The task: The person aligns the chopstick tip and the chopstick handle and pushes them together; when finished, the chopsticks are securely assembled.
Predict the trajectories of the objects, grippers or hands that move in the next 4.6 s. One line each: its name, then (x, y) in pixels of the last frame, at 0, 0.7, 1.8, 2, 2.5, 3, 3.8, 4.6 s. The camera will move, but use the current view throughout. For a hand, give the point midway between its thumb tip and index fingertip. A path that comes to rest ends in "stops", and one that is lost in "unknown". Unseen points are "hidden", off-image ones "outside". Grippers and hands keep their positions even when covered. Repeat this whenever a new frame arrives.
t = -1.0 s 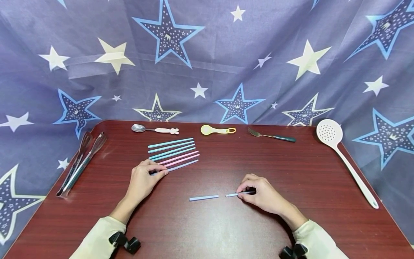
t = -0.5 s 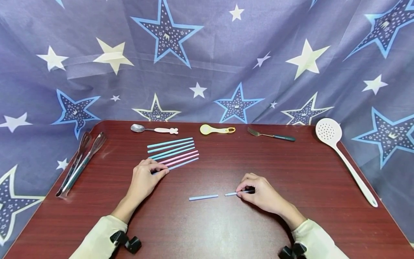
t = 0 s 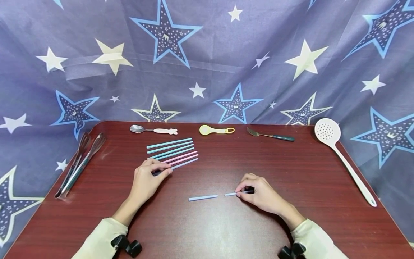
light blue chopstick handle: (203, 197) (204, 198) (199, 177) (200, 175) (202, 176) (203, 177) (202, 180) (192, 176)
light blue chopstick tip: (237, 193) (238, 193) (238, 176) (236, 172) (232, 173) (232, 174) (228, 176) (220, 172)
left hand: (168, 168) (201, 194) (196, 178) (197, 176) (198, 176) (199, 177) (201, 181) (189, 176)
right hand: (233, 193) (232, 193) (234, 176) (232, 172) (227, 173) (226, 174) (225, 176) (229, 170)

